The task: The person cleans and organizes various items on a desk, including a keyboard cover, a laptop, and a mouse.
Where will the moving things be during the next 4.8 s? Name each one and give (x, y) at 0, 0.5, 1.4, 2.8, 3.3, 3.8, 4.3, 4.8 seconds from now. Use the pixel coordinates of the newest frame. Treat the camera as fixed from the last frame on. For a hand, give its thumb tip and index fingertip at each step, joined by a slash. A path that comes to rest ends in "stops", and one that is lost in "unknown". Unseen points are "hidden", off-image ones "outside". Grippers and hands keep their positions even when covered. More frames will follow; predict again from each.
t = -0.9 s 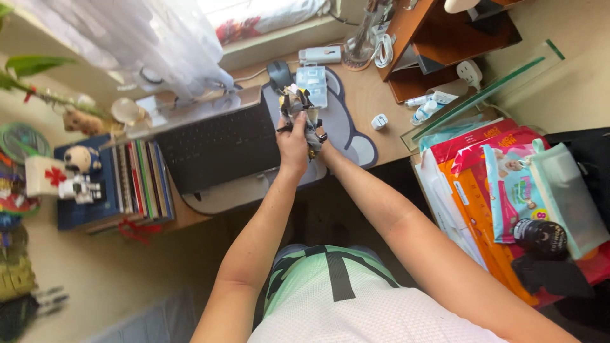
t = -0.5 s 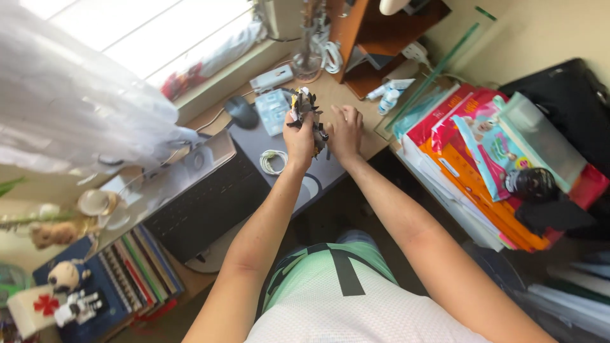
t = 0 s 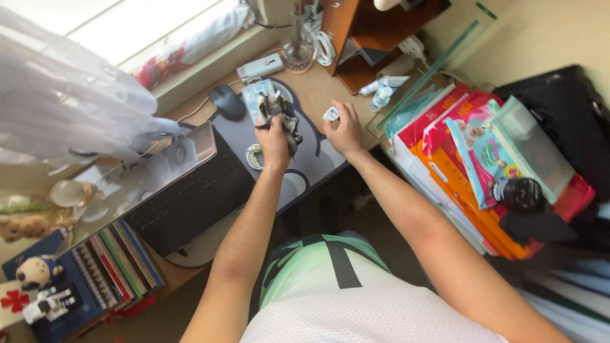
crumpled black, white and yellow patterned cloth: (280, 118) (297, 173) (256, 138) (395, 117) (436, 118) (450, 120) stops
small white charger plug: (331, 114) (307, 136) hidden (253, 140) stops
left hand: (279, 113)/(277, 106) (295, 150)/(300, 154) (265, 134)/(256, 138) (406, 117)/(404, 119) (463, 130)/(460, 113) (422, 134)/(422, 125) (354, 111)/(349, 108) (326, 95)/(319, 88)
right hand: (327, 120)/(332, 103) (305, 143)/(300, 126) (264, 149)/(258, 141) (429, 128)/(436, 127) (483, 138)/(500, 131) (435, 141)/(431, 133) (369, 121)/(355, 108) (337, 106)/(353, 82)

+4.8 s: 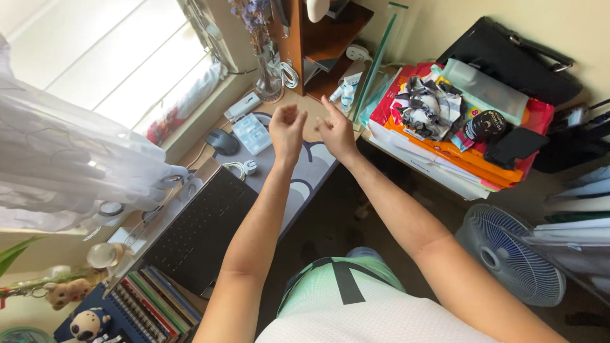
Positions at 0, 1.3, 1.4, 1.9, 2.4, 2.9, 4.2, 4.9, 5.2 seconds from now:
crumpled black, white and yellow patterned cloth: (427, 107) (387, 94) (380, 95) (406, 109) (319, 126) (311, 83) (315, 94) (314, 91) (311, 89)
left hand: (304, 110)/(296, 108) (385, 83)/(381, 81) (374, 79)/(371, 73) (407, 109)/(410, 97) (318, 122)/(319, 118) (318, 85)/(315, 71) (338, 108)/(331, 99) (332, 102)/(331, 90) (327, 102)/(323, 91)
right hand: (317, 118)/(325, 94) (437, 123)/(441, 110) (436, 120)/(438, 109) (411, 116)/(411, 111) (336, 125)/(344, 109) (328, 121)/(336, 110) (333, 119)/(341, 100) (332, 122)/(344, 102) (332, 130)/(339, 114)

